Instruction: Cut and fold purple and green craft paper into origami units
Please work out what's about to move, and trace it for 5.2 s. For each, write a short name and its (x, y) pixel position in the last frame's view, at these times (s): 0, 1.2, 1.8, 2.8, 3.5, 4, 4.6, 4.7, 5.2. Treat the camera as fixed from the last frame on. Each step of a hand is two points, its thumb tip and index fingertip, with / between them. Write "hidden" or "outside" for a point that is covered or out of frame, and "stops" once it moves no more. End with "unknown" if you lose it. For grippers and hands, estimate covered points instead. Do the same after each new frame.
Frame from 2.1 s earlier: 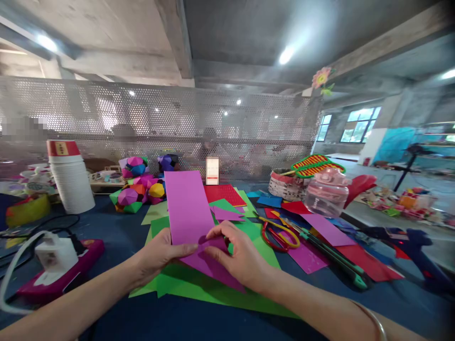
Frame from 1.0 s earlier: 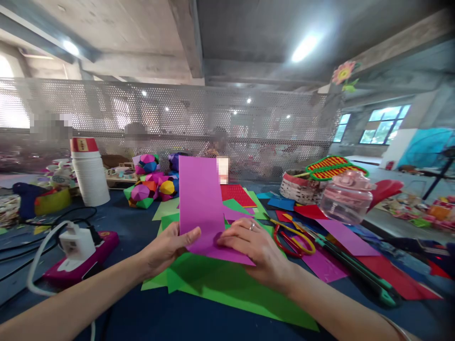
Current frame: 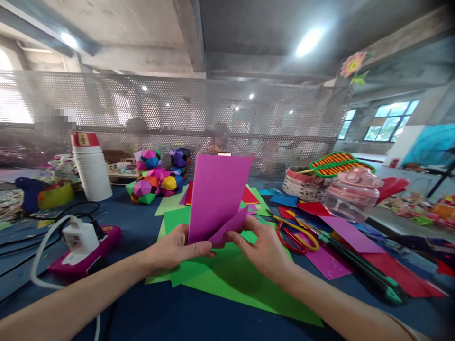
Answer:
large purple paper sheet: (217, 199) (209, 205) (208, 210) (205, 213) (209, 226) (212, 228) (213, 233) stops
left hand: (215, 244)/(224, 236) (217, 238)/(219, 255) (218, 246)/(219, 255) (220, 249)/(216, 250) (215, 270)/(219, 272) (221, 267)/(219, 272) (232, 273)/(230, 282) stops
right hand: (228, 231)/(232, 234) (227, 227)/(232, 236) (225, 230)/(231, 238) (224, 236)/(238, 242) (235, 229)/(226, 236) (232, 223)/(236, 241) (234, 229)/(238, 240) (234, 228)/(240, 239) (233, 224)/(234, 242)

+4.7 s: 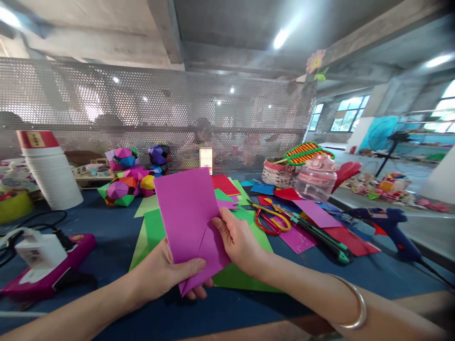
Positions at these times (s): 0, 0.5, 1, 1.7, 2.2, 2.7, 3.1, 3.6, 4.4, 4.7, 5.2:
large purple paper sheet: (193, 227) (192, 227) (189, 222) (190, 219) (192, 216) (191, 218) (195, 214) (189, 240) (186, 258) stops
red and yellow scissors: (269, 217) (269, 217) (269, 217) (269, 217) (269, 217) (269, 217) (269, 217) (269, 217) (269, 217) (269, 217) (257, 213)
left hand: (210, 261)/(211, 270) (211, 259)/(208, 271) (219, 262)/(212, 286) (219, 274)/(205, 289) (219, 276)/(201, 296) (221, 280)/(204, 298) (220, 273)/(201, 297) (211, 283)/(202, 320) (219, 280)/(212, 265) (217, 281)/(205, 259) (215, 282)/(203, 261)
right hand: (213, 220)/(219, 229) (212, 216)/(214, 232) (212, 219)/(218, 229) (213, 216)/(218, 226) (216, 214)/(222, 225) (215, 213)/(221, 224) (217, 210)/(223, 222) (207, 228)/(212, 235) (218, 236)/(217, 232) (233, 213)/(234, 213) (262, 216)/(259, 203)

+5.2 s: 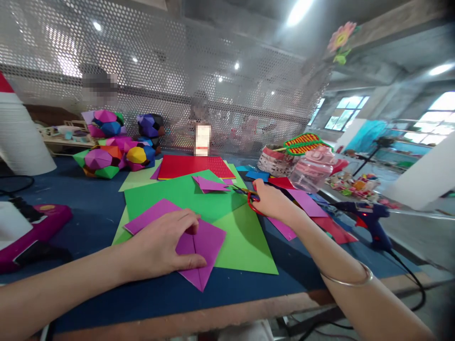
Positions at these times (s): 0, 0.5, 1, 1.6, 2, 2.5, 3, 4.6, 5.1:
red and yellow scissors: (252, 198) (188, 239) (189, 231) (190, 223) (197, 216) (199, 215) (200, 215) (216, 210) (203, 221)
left hand: (206, 262)/(194, 241) (203, 264)/(201, 233) (201, 266)/(202, 234) (202, 263)/(202, 234) (201, 265)/(202, 234) (200, 264)/(201, 233) (200, 264)/(201, 234) (199, 264)/(203, 231) (199, 260)/(202, 234)
right hand: (256, 201)/(254, 188) (203, 232)/(203, 226) (202, 233)/(202, 221) (208, 217)/(208, 210) (212, 210)/(214, 204) (214, 209)/(216, 203) (215, 207)/(218, 202) (223, 204)/(224, 200) (214, 214)/(217, 207)

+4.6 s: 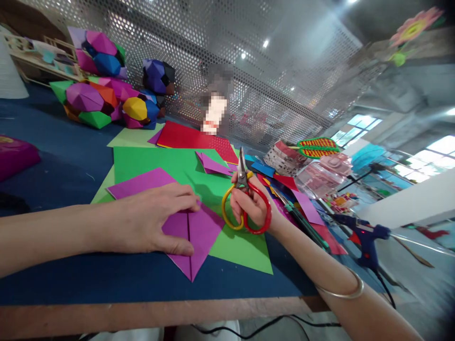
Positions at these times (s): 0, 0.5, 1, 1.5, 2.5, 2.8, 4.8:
large purple paper sheet: (167, 214) (167, 214) (167, 214) (167, 214) (167, 214) (167, 214) (169, 257)
red and yellow scissors: (245, 197) (237, 208) (219, 238) (209, 244) (258, 187) (263, 197) (259, 201)
left hand: (192, 249)/(201, 213) (193, 245)/(199, 217) (190, 228)/(198, 223) (183, 226)/(195, 227) (189, 234)/(201, 219) (187, 233)/(205, 216) (174, 305)/(218, 235)
right hand: (232, 190)/(233, 185) (223, 198)/(227, 192) (191, 241)/(199, 224) (185, 234)/(186, 232) (243, 182)/(245, 174) (259, 194)/(260, 192) unknown

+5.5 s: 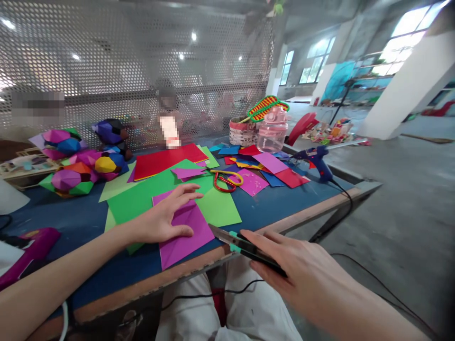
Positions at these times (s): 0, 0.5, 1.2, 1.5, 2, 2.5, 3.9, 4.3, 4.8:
green and black utility knife: (252, 253) (250, 261) (246, 280) (240, 282) (232, 289) (223, 295) (200, 307) (200, 313) (197, 311)
left hand: (197, 232)/(207, 202) (200, 238)/(217, 217) unknown
right hand: (257, 259)/(240, 236) (253, 267)/(225, 239) (249, 287)/(221, 249) (245, 289)/(218, 251) (236, 300)/(212, 257) (227, 305)/(206, 261) (211, 320)/(189, 270) (210, 321)/(185, 273) (207, 320)/(182, 275)

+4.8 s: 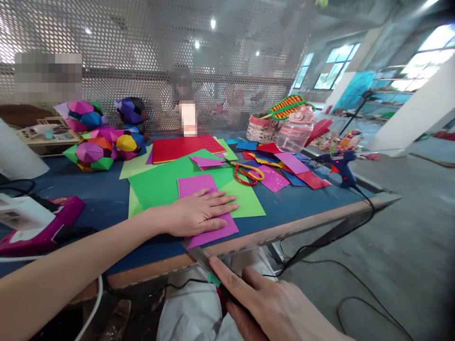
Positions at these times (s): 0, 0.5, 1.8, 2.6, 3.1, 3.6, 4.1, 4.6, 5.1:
large purple paper sheet: (205, 210) (205, 210) (202, 209) (203, 210) (205, 210) (204, 196) stops
green and black utility knife: (226, 292) (275, 272) (285, 171) stops
small purple paper triangle: hidden hidden (200, 205) (211, 148) (208, 158) stops
left hand: (227, 226)/(242, 206) (226, 226)/(241, 207) (190, 172)/(192, 172) (198, 185)/(190, 168) (198, 192)/(186, 169) (191, 184)/(184, 172) (203, 199)/(192, 176) (200, 191)/(191, 175) (195, 187)/(184, 171)
right hand: (235, 301)/(210, 257) (288, 257)/(255, 221) (201, 188)/(204, 185) (227, 138)/(223, 136) (210, 165)/(202, 166) (207, 171)/(201, 172) (198, 196)/(200, 174) (206, 212)/(197, 173) (203, 208)/(206, 185)

